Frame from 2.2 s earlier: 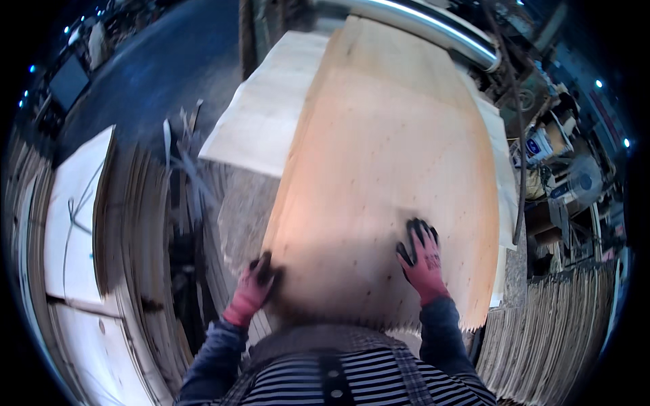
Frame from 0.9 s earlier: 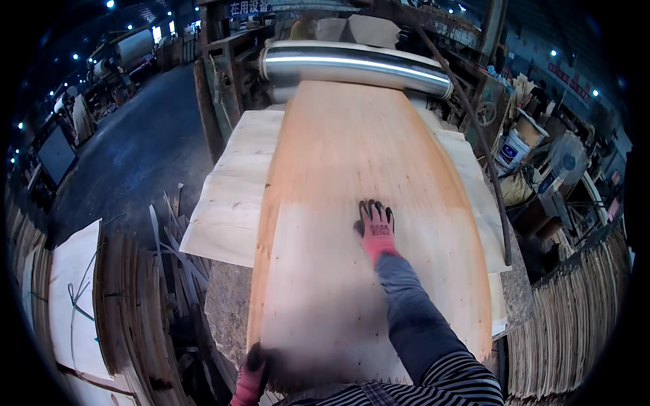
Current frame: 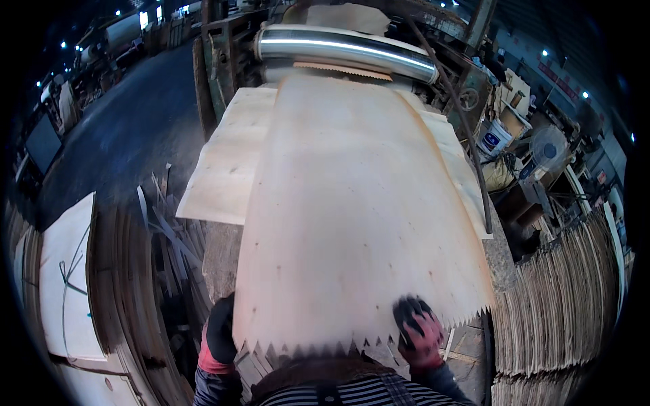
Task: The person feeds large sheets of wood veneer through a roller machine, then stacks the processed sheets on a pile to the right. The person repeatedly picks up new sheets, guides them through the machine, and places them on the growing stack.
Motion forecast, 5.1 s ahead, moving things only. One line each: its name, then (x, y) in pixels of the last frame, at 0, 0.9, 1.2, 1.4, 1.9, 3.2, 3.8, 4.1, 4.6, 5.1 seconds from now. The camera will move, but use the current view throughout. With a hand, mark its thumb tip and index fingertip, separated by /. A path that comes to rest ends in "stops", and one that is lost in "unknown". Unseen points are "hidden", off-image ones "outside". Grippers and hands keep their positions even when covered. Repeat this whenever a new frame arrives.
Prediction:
pale veneer sheet with serrated edge: (355, 198) (322, 92) (322, 92) (322, 92) hidden hidden hidden hidden hidden hidden
tan veneer sheet with serrated edge: hidden (321, 186) (313, 238) (306, 231) (344, 135) (355, 65) hidden hidden hidden hidden
cream veneer sheet with serrated edge: hidden hidden hidden hidden (346, 288) (352, 184) (349, 116) (336, 106) (336, 106) hidden
streaked tan veneer sheet with serrated edge: hidden hidden hidden hidden hidden hidden (335, 240) (341, 228) (339, 217) (330, 181)
left hand: (233, 312)/(241, 296) (250, 317)/(251, 307) (321, 337)/(321, 324) (289, 351)/(297, 334) (253, 325)/(240, 309) (263, 328)/(257, 310) (266, 326)/(248, 304) (264, 321)/(249, 299) (268, 313)/(258, 289) (277, 314)/(261, 288)
right hand: (399, 339)/(401, 322) (359, 288)/(361, 259) (399, 345)/(412, 322) (425, 342)/(434, 326) (365, 250)/(362, 230) (405, 317)/(409, 290) (363, 181)/(368, 163) (367, 284)/(372, 257) (375, 348)/(386, 315) (384, 312)/(394, 292)

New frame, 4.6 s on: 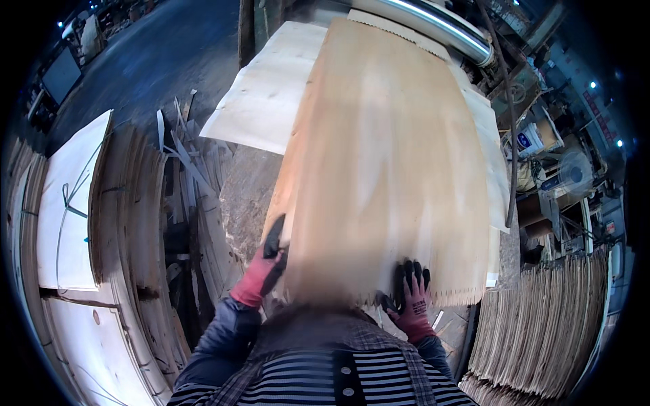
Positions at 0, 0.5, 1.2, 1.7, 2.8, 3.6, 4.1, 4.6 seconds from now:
streaked tan veneer sheet with serrated edge: (391, 162) (397, 122) (402, 32) (402, 32) hidden hidden hidden hidden
light veneer sheet with serrated edge: hidden hidden (393, 151) (414, 165) (389, 146) (350, 119) stops
long dark metal rod: (510, 101) (510, 101) (510, 101) (510, 101) (510, 101) (510, 101) (544, 130) (542, 129)
left hand: (291, 251)/(283, 223) (297, 254)/(285, 223) (285, 239)/(276, 221) (331, 249)/(338, 225) (247, 238)/(256, 228) (344, 268)/(336, 245) (470, 275)/(471, 255) (534, 184)/(529, 180)
right hand: (384, 311)/(403, 278) (406, 275)/(421, 256) (378, 195)/(389, 168) (420, 312)/(435, 295) (390, 271)/(397, 248) (501, 216)/(520, 208) (517, 214)/(513, 204) (525, 235)/(515, 230)

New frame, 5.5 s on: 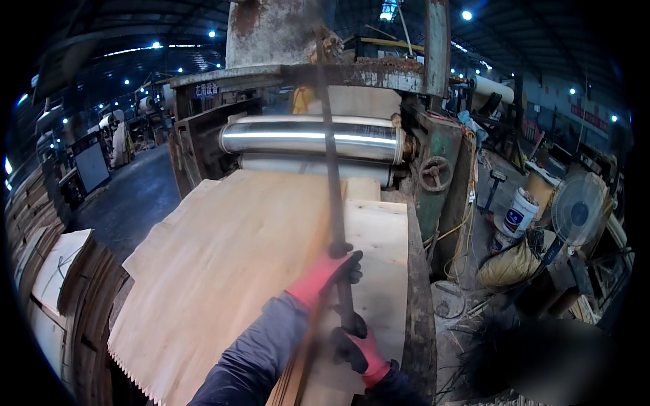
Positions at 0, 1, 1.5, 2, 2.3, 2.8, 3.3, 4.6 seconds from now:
long dark metal rod: (334, 183) (349, 212) (352, 212) (360, 212) (385, 221) (409, 234) (410, 229) hidden
left hand: (355, 253)/(356, 253) (381, 323)/(389, 321) (382, 334)/(362, 316) (385, 299)/(360, 275) (394, 269)/(381, 240) (309, 337)/(312, 311) (285, 349)/(285, 326) unknown
right hand: (339, 333)/(342, 318) outside/(391, 398) outside/(377, 396) (368, 380)/(372, 368) (398, 327)/(401, 323) (413, 278)/(420, 269) (413, 281)/(422, 272) unknown

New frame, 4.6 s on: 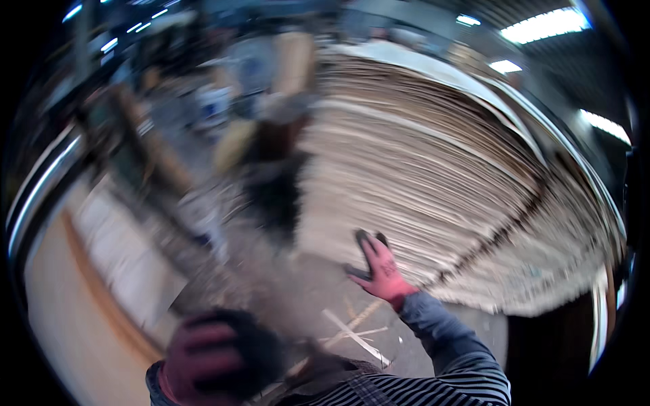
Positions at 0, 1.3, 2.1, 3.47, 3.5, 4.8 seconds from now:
bundle of pale veneer sheets with brown streaks: (427, 66) (493, 92) (480, 89) (440, 191) (439, 190) (353, 338)
left hand: (244, 341)/(239, 303) (465, 101)/(478, 80) (465, 94)/(477, 79) (286, 201)/(293, 204) (290, 205)/(298, 210) unknown
right hand: (363, 272)/(375, 235) (521, 144)/(524, 115) (523, 135)/(524, 118) (504, 368)/(496, 352) (507, 368)/(500, 350) unknown

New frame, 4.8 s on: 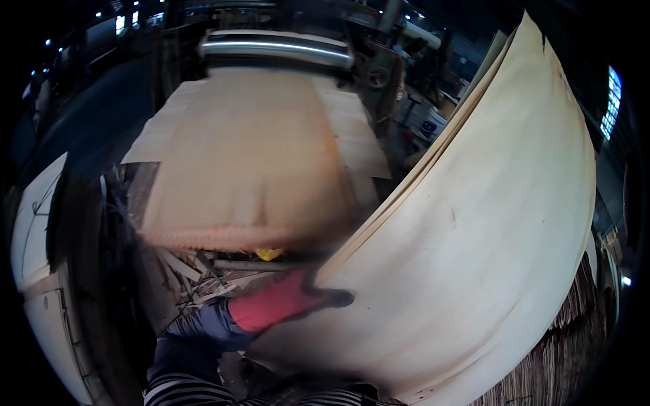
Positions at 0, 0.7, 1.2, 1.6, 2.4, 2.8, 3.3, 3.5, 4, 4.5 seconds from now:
bundle of pale veneer sheets with brown streaks: (477, 244) (229, 204) (235, 165) (255, 132) (271, 136) stops
left hand: (342, 304)/(342, 273) (133, 287)/(133, 276) (135, 212)/(140, 213) (160, 165)/(152, 155) (349, 225)/(364, 198) (477, 240)/(493, 220) (557, 203)/(567, 189) (561, 196)/(571, 187) (562, 190)/(572, 189) (553, 208)/(560, 207)

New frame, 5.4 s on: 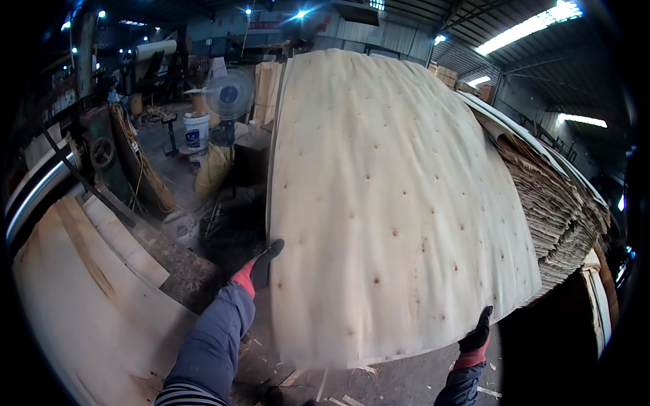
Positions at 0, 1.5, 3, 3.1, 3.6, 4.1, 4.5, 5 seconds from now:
bundle of knotty veneer sheets: (391, 203) (366, 286) hidden hidden hidden hidden hidden hidden
left hand: (278, 245)/(287, 245) outside unknown
right hand: (490, 314)/(482, 302) (366, 381)/(341, 381) outside outside/(167, 402) outside unknown

